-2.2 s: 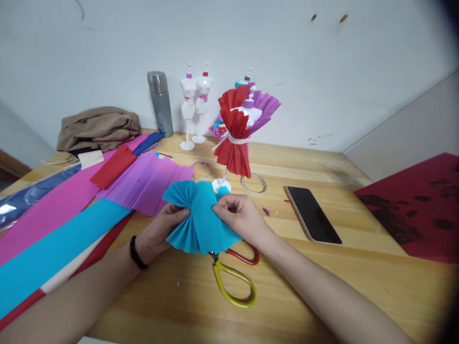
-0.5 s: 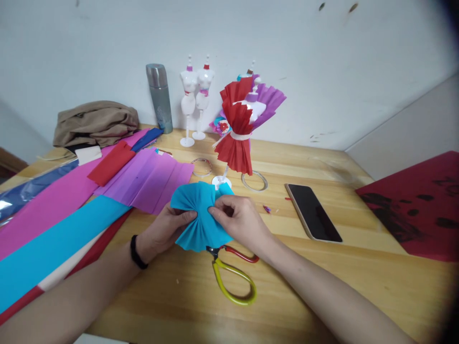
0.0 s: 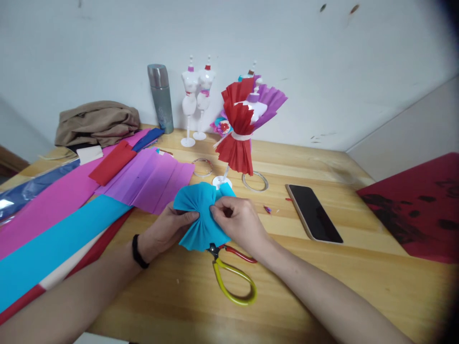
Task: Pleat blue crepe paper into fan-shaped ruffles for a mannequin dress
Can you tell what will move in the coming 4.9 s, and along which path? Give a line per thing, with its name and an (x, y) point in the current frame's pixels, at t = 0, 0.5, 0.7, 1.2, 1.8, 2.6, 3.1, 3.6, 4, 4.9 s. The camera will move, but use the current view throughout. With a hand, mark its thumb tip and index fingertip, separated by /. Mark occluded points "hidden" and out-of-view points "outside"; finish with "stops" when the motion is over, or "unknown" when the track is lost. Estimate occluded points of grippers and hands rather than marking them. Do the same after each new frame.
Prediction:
right hand: (215, 207)/(221, 221) (214, 209)/(216, 223) (215, 208)/(216, 223) (208, 211)/(216, 228) (210, 210)/(215, 222) (210, 209)/(211, 221) (210, 208)/(212, 220) (208, 208)/(211, 222) (209, 207)/(211, 221) (205, 211)/(211, 218)

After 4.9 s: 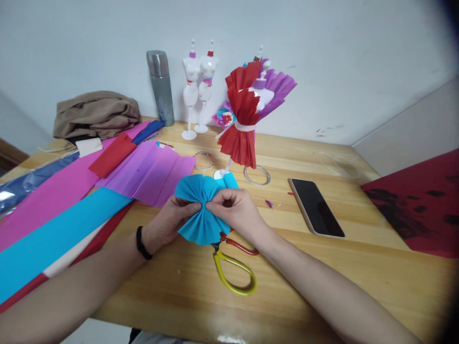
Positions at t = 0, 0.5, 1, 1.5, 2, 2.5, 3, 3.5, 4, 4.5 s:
left hand: (205, 204)/(208, 197) (205, 205)/(206, 199) (200, 202)/(205, 198) (200, 201)/(205, 193) (189, 200)/(198, 190) (187, 197)/(194, 189) (193, 196)/(197, 189) (195, 195)/(199, 189) (193, 197)/(197, 189) (193, 197)/(195, 189)
right hand: (205, 204)/(212, 211) (205, 205)/(212, 213) (210, 198)/(217, 205) (210, 198)/(218, 206) (219, 185)/(224, 199) (212, 194)/(222, 206) (216, 191)/(226, 201) (216, 191)/(224, 202) (218, 192)/(225, 204) (217, 190)/(224, 196)

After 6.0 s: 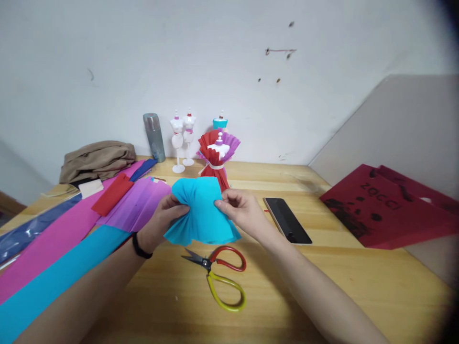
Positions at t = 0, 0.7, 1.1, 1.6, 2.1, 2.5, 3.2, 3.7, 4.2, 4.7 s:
left hand: (191, 207)/(194, 197) (193, 209)/(193, 203) (197, 212)/(197, 206) (187, 208)/(187, 201) (192, 213)/(194, 206) (193, 210)/(192, 204) (194, 212)/(195, 206) (195, 213)/(195, 209) (196, 218)/(198, 214) (197, 218)/(199, 215)
right hand: (215, 201)/(228, 210) (215, 203)/(222, 212) (213, 205)/(221, 218) (220, 198)/(223, 206) (207, 210)/(218, 221) (210, 207)/(220, 218) (210, 209)/(215, 218) (208, 212)/(215, 221) (207, 210)/(210, 216) (205, 211)/(210, 216)

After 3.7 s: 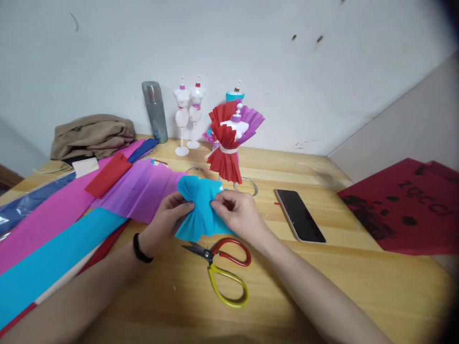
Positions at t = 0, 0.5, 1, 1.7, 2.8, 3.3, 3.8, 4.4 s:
left hand: (198, 204)/(198, 198) (199, 209)/(201, 204) (200, 209)/(202, 205) (204, 207)/(205, 206) (203, 209)/(204, 206) (203, 209)/(201, 207) (204, 211)/(197, 214) (202, 211)/(206, 206)
right hand: (213, 202)/(220, 213) (211, 199)/(215, 206) (209, 201)/(215, 206) (209, 203)/(214, 209) (205, 205)/(209, 213) (207, 207)/(207, 215) (206, 206)/(205, 212) (207, 209)/(208, 215)

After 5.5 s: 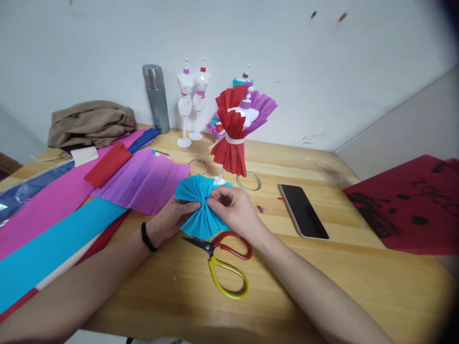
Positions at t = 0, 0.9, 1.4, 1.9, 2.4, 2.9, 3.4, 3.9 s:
right hand: (208, 200)/(211, 204) (211, 199)/(212, 207) (209, 199)/(211, 208) (206, 201)/(208, 205) (205, 201)/(207, 204) (208, 201)/(210, 206) (208, 200)/(207, 203) (208, 196)/(220, 202)

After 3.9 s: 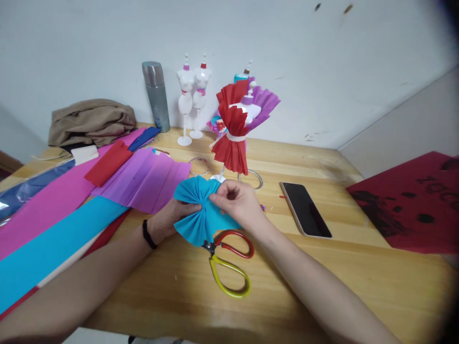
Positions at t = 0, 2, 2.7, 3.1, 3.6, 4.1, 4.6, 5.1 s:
right hand: (209, 195)/(222, 200) (216, 193)/(220, 200) (218, 201)/(218, 208) (223, 197)/(225, 203) (226, 191)/(223, 190) (212, 200)/(212, 207) (209, 202)/(213, 209) (212, 199)/(211, 204)

